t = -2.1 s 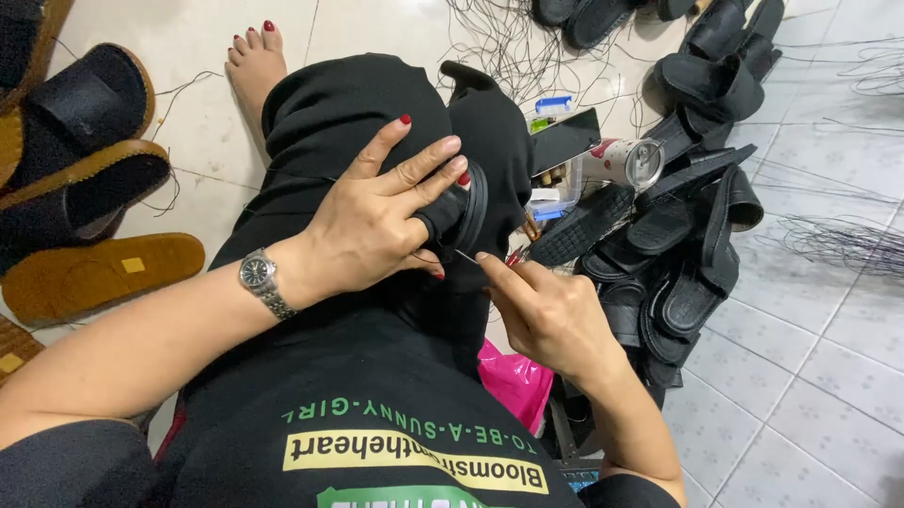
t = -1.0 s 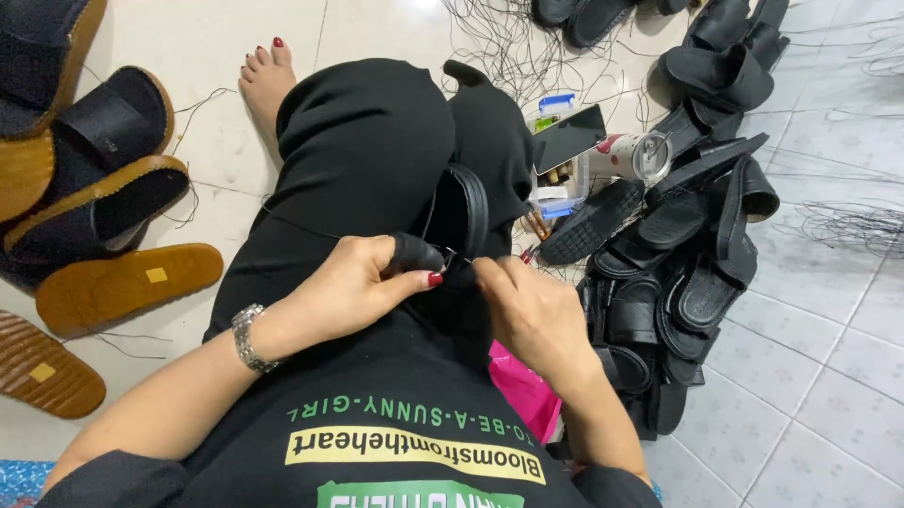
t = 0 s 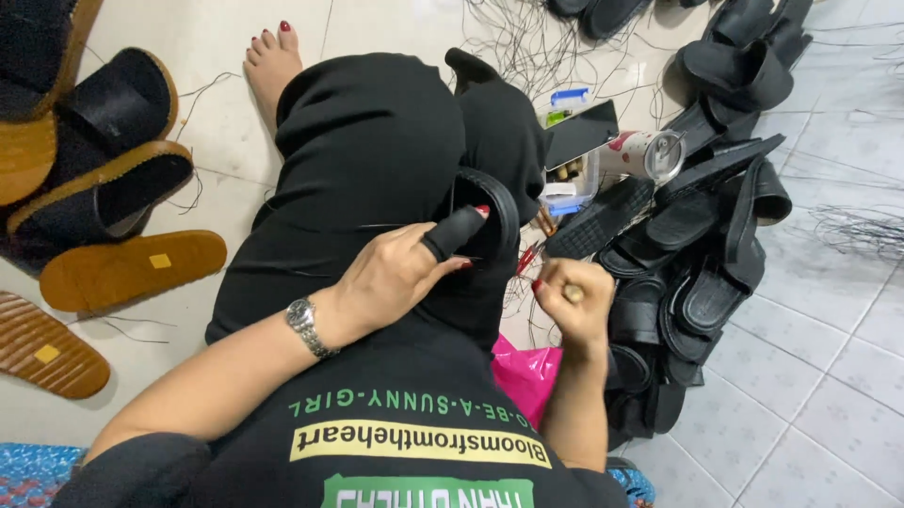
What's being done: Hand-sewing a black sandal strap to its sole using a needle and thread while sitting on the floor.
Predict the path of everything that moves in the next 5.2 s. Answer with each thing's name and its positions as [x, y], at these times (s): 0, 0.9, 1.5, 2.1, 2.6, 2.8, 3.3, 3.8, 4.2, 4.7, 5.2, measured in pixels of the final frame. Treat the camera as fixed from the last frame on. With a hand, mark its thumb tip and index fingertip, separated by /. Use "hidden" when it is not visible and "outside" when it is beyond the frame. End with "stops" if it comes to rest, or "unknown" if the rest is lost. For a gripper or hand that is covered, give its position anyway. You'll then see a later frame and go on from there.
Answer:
black slide sandal: [483, 219] [461, 220] [461, 220] [461, 220] [476, 219] [482, 220] [479, 220] [471, 214] [460, 226] stops
wooden-handled sewing awl: [568, 292] [692, 325] [498, 291] [508, 289] [518, 290] [517, 287] [503, 267] [493, 262] [475, 283] [475, 277] [517, 326]
black sewing thread: [506, 274] [441, 260] [440, 243] [380, 223] [312, 149] [312, 149] [312, 149] [386, 238] [430, 292] [429, 282] [454, 306]
left hand: [457, 262]/[445, 248] [345, 239]/[386, 186] [414, 229]/[391, 265] [166, 94]/[112, 124] [454, 279]/[430, 227] [463, 271]/[435, 237] [459, 269]/[426, 237] [437, 288]/[418, 229] [416, 295]/[385, 280] [429, 286]/[436, 271] [441, 273]/[442, 239]
right hand: [531, 284]/[552, 305] [666, 289]/[678, 260] [463, 261]/[462, 276] [513, 302]/[493, 270] [526, 315]/[488, 259] [521, 309]/[490, 254] [501, 279]/[495, 256] [485, 275]/[488, 258] [470, 303]/[476, 282] [481, 291]/[475, 274] [474, 317]/[476, 317]

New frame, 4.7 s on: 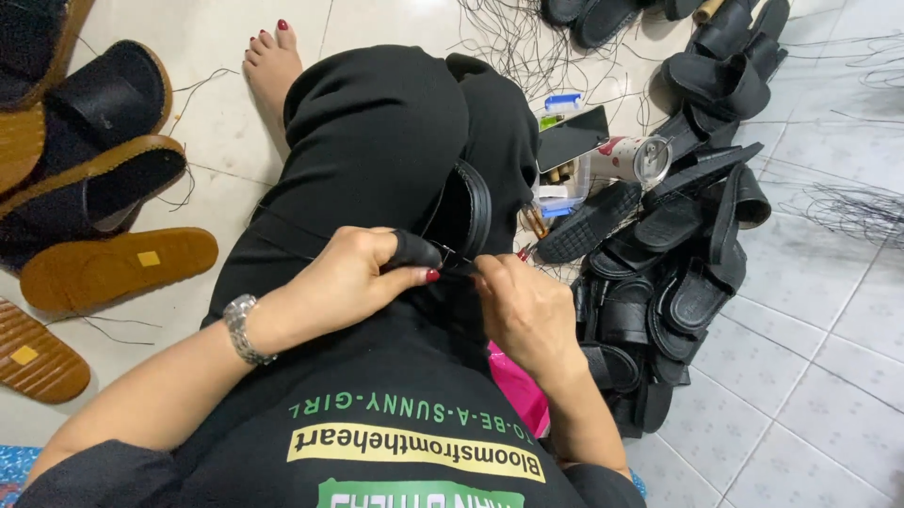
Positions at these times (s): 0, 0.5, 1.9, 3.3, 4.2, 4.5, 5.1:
wooden-handled sewing awl: [476, 265] [519, 312] [779, 381] [505, 287] [503, 276] [488, 263] [480, 277]
black sewing thread: [442, 260] [468, 281] [389, 235] [374, 233] hidden hidden [449, 287]
left hand: [432, 272]/[439, 258] [443, 261]/[445, 227] unknown
right hand: [483, 279]/[477, 262] [477, 303]/[479, 304] [789, 345]/[846, 362] [507, 294]/[476, 263] [499, 289]/[496, 250] [490, 274]/[481, 249] [479, 294]/[483, 274]

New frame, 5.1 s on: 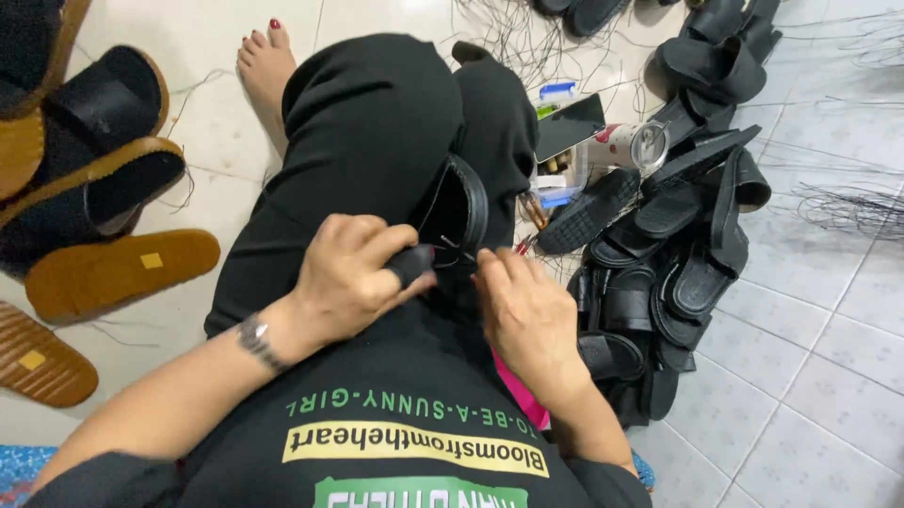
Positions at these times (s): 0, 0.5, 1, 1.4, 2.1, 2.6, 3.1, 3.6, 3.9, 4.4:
wooden-handled sewing awl: [477, 260] [474, 261] [522, 308] [511, 298] [526, 328] [537, 292] [504, 273] [497, 274] [505, 272] [501, 258]
black sewing thread: [444, 260] [433, 248] [469, 276] [463, 278] [435, 264] [469, 256] [446, 240] [369, 210] [382, 225] hidden
left hand: [429, 279]/[384, 285] [423, 257]/[429, 245] [435, 256]/[439, 217] [444, 256]/[448, 217] [370, 218]/[339, 221] [409, 244]/[397, 221] [441, 211]/[395, 242] [127, 82]/[68, 92] [306, 180]/[218, 170] [460, 259]/[425, 229]
right hand: [476, 277]/[480, 258] [480, 277]/[475, 260] [489, 306]/[490, 289] [467, 305]/[473, 300] [518, 284]/[519, 285] [541, 259]/[529, 231] [462, 249]/[462, 262] [500, 287]/[480, 257] [513, 279]/[470, 245] [502, 279]/[480, 241]

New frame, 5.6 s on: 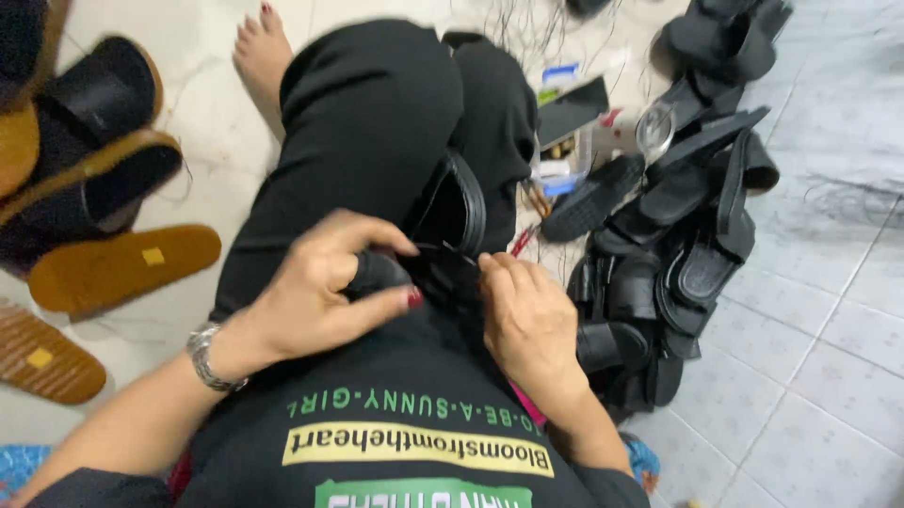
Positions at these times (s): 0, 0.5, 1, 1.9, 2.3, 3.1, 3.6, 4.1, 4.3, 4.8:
wooden-handled sewing awl: [482, 267] [497, 277] [526, 298] [509, 314] [556, 288] [784, 351] [501, 279] [502, 332] [510, 278] [521, 282]
black sewing thread: [431, 250] [453, 257] [474, 282] [458, 282] [494, 273] [367, 219] [455, 244] [383, 222] [354, 227] hidden
left hand: [413, 288]/[383, 288] [435, 266]/[446, 247] [445, 254]/[454, 212] [449, 252]/[456, 212] [456, 249]/[457, 215] [187, 156]/[175, 152] [443, 215]/[397, 247] [306, 180]/[294, 174] [108, 109]/[68, 125] [463, 263]/[429, 229]
right hand: [486, 276]/[480, 256] [516, 311]/[487, 272] [479, 304]/[484, 294] [469, 305]/[478, 289] [510, 290]/[514, 298] [797, 321]/[828, 327] [461, 255]/[462, 264] [511, 352]/[472, 328] [513, 286]/[476, 254] [510, 306]/[492, 246]

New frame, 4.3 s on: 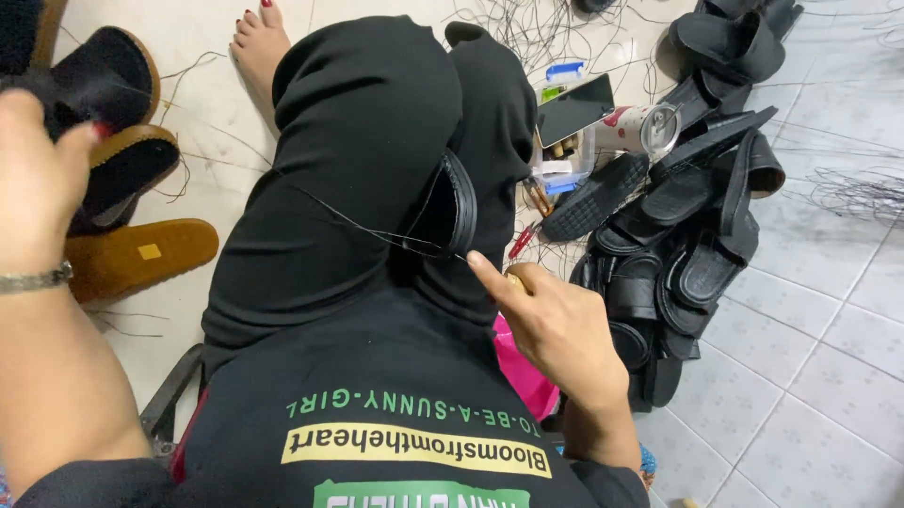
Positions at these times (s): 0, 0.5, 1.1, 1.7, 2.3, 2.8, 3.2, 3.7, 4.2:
black slide sandal: [445, 206] [473, 207] [470, 214] [459, 225] [459, 225] [454, 220] [452, 218] [456, 219] [442, 221]
wooden-handled sewing awl: [511, 281] [523, 285] [498, 262] [482, 287] [497, 299] [520, 329] [512, 336] [517, 307] [796, 350]
black sewing thread: [353, 223] hidden hidden [421, 267] [453, 278] [461, 307] [456, 299] [449, 286] [367, 236]
left hand: [100, 98]/[59, 114] [464, 263]/[430, 228] [466, 257]/[424, 223] [414, 314]/[396, 290] [433, 286]/[444, 268] [435, 280]/[441, 241] [444, 276]/[451, 238] [426, 304]/[418, 286] unknown
right hand: [515, 288]/[478, 256] [511, 309]/[494, 248] [498, 279]/[491, 248] [489, 313]/[478, 283] [509, 321]/[481, 291] [477, 324]/[480, 315] [471, 323]/[471, 321] [493, 310]/[485, 311] [785, 321]/[827, 321]

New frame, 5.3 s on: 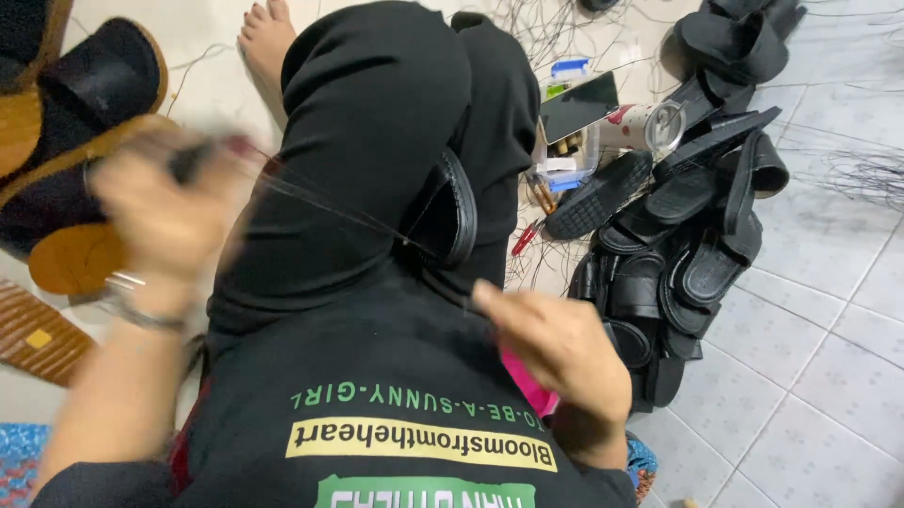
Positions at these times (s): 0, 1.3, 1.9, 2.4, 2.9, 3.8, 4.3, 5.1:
black slide sandal: [445, 207] [462, 212] [444, 212] [454, 211] [460, 213] [444, 216] [438, 156] [445, 172]
wooden-handled sewing awl: [506, 310] [490, 267] [476, 285] [553, 353] [533, 316] [739, 300] [485, 240] [497, 274]
black sewing thread: [346, 210] hidden [443, 275] [484, 296] [476, 298] [389, 245] [330, 222] [447, 246]
left hand: [263, 165]/[220, 141] [463, 260]/[426, 230] [420, 294]/[435, 272] [435, 274]/[451, 242] [456, 276]/[462, 230] [189, 142]/[135, 103] [459, 263]/[423, 259] [439, 206]/[403, 229]
right hand: [500, 343]/[476, 309] [495, 287]/[479, 252] [486, 302]/[475, 278] [541, 364]/[521, 303] [490, 321]/[498, 322] [721, 267]/[760, 257] [465, 208]/[470, 171] [458, 256]/[457, 271]

